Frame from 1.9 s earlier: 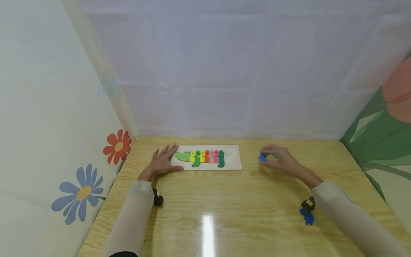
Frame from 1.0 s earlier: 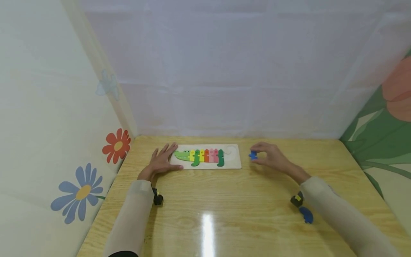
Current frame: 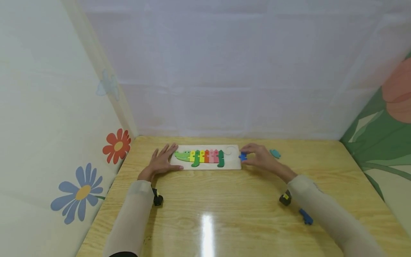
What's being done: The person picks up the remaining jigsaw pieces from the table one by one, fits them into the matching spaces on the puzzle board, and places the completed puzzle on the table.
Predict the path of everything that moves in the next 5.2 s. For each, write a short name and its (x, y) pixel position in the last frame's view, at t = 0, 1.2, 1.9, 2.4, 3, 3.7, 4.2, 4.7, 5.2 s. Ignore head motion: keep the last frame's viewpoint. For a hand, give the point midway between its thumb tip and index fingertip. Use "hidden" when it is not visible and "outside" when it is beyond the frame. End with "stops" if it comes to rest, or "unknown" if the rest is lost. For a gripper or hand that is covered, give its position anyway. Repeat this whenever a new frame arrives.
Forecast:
blue jigsaw piece: (243, 157) (232, 156) (229, 157) stops
right hand: (234, 158) (223, 158) (220, 158) (218, 157) (217, 158) (217, 158) (217, 157) (218, 157) (221, 155)

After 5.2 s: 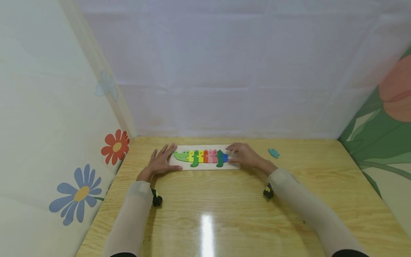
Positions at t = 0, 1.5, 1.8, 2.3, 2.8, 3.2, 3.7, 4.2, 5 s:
right hand: (220, 155) (239, 154) (243, 153) (251, 151) (258, 152) (263, 152) stops

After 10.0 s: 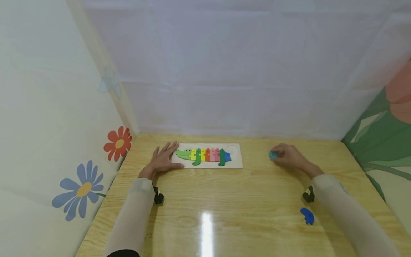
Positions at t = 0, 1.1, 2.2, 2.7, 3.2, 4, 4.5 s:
turquoise jigsaw piece: (273, 155) (261, 149) (247, 149) (242, 150) (238, 151) (234, 153) (234, 154)
right hand: (266, 156) (253, 149) (239, 151) (234, 152) (230, 153) (226, 154) (225, 155)

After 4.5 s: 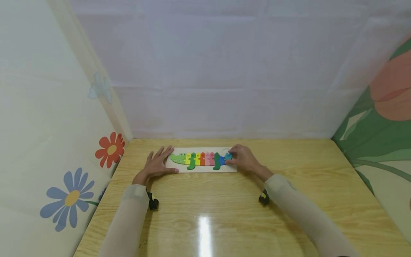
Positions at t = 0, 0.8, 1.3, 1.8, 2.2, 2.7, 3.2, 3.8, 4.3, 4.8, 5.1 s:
right hand: (220, 158) (219, 159) (219, 160) (219, 160) (220, 160) (220, 160) (223, 159) (231, 160) (241, 164) (251, 167) (257, 171)

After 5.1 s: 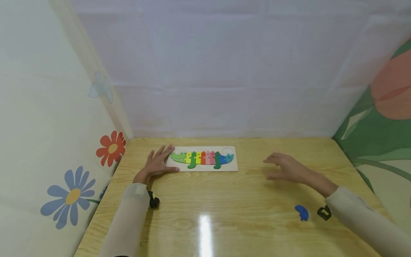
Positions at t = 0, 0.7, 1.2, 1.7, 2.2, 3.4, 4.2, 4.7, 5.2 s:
dark blue curved jigsaw piece: (302, 212) (302, 212) (302, 212) (302, 212) (302, 212) (300, 208) (298, 204) (290, 195) (281, 183)
right hand: (258, 170) (271, 181) (280, 190) (285, 198) (288, 208) (288, 210) (287, 206) (280, 197) (272, 184)

